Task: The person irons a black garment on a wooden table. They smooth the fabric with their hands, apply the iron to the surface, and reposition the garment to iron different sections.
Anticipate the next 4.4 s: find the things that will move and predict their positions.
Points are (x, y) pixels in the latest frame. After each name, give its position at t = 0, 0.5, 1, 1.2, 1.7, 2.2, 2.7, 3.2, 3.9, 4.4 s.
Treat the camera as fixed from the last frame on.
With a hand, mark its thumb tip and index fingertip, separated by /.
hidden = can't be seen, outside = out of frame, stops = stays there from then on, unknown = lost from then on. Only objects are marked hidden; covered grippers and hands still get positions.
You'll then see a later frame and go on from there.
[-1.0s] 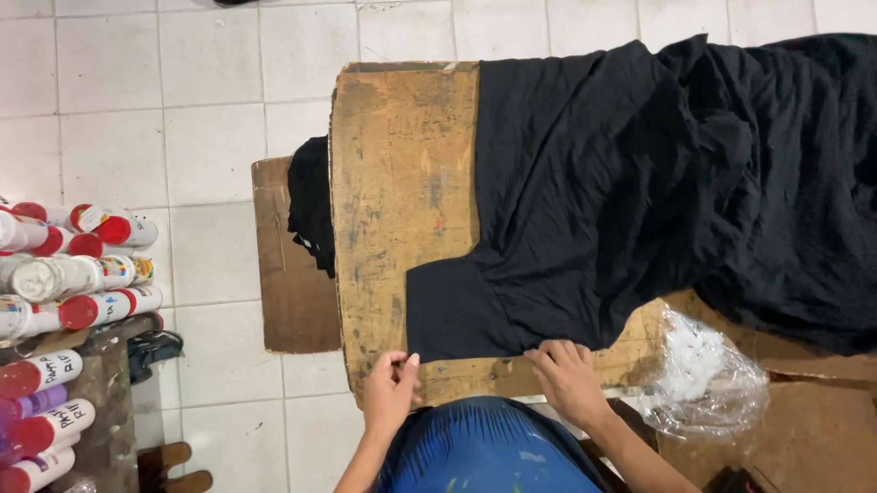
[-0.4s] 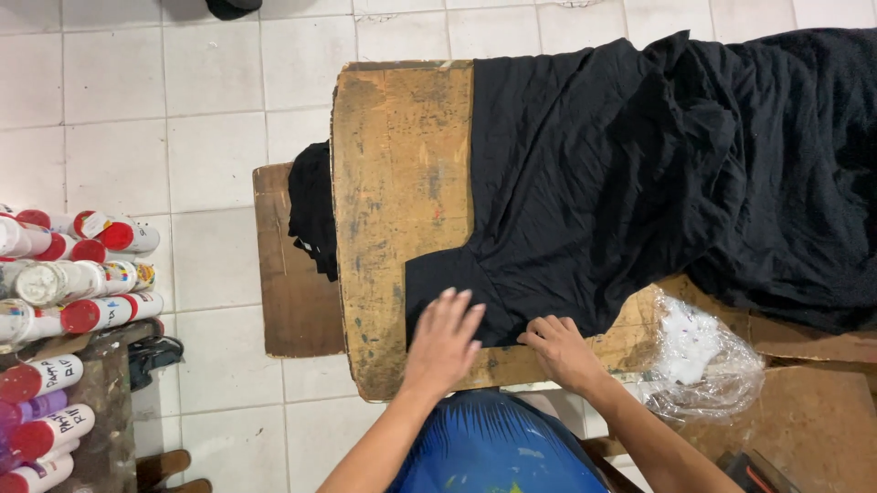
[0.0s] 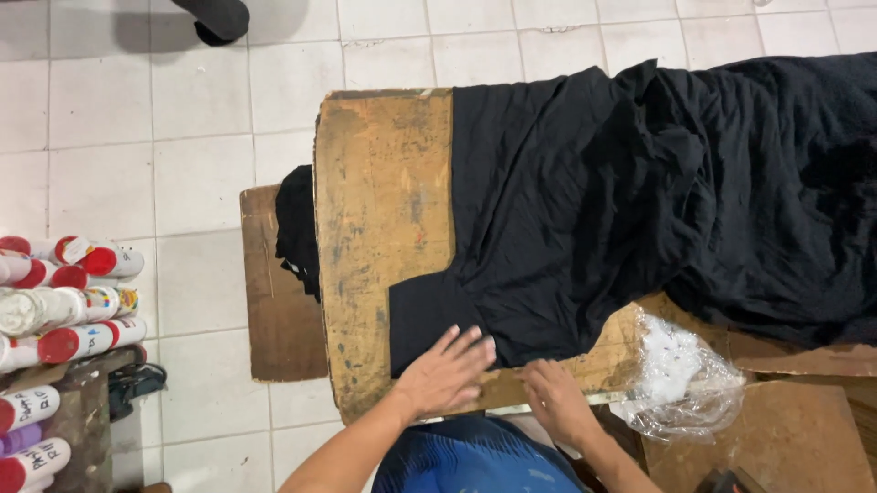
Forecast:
clothes iron: (729, 483) (729, 483) (729, 483) outside outside (507, 421) (421, 346) (419, 320) (419, 354) (422, 363)
left hand: (478, 393)/(495, 355) (478, 380)/(498, 333) (434, 451)/(463, 417) (418, 454)/(432, 423) (441, 478)/(436, 450) (398, 398)/(380, 359) (390, 384)/(374, 332) (391, 404)/(370, 323) (392, 398)/(379, 332) (391, 404)/(375, 333)
right hand: (528, 386)/(517, 379) (571, 445)/(562, 436) outside outside outside (507, 377)/(518, 391) (431, 344)/(455, 356) (431, 349)/(453, 361) (425, 368)/(451, 382) (424, 365)/(448, 376)

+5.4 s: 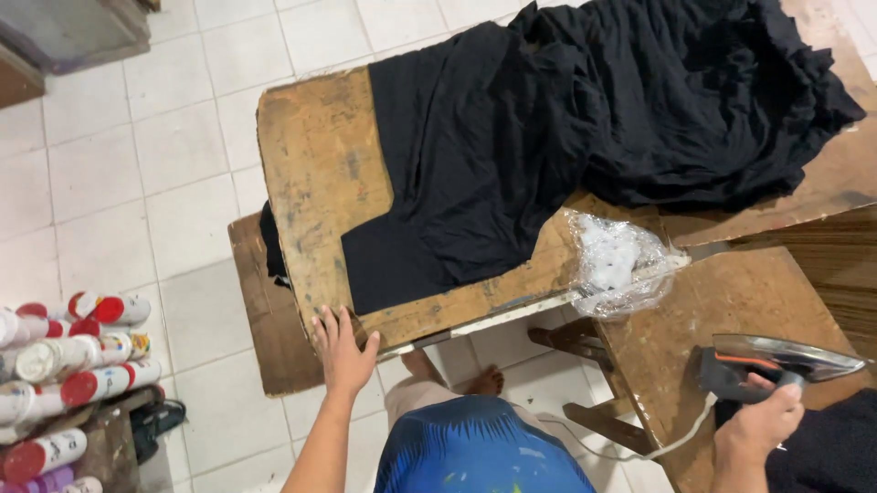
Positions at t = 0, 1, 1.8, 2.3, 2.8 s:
black T-shirt: (470, 167) (473, 164) (470, 150) (519, 140) (521, 158)
clothes iron: (774, 367) (701, 350) hidden hidden hidden
left hand: (374, 332)/(341, 308) (358, 289)/(348, 283) (358, 263)/(359, 271) (371, 247)/(371, 259) (354, 256)/(358, 258)
right hand: (795, 390)/(771, 383) (531, 230)/(542, 242) (527, 197)/(521, 180) unknown

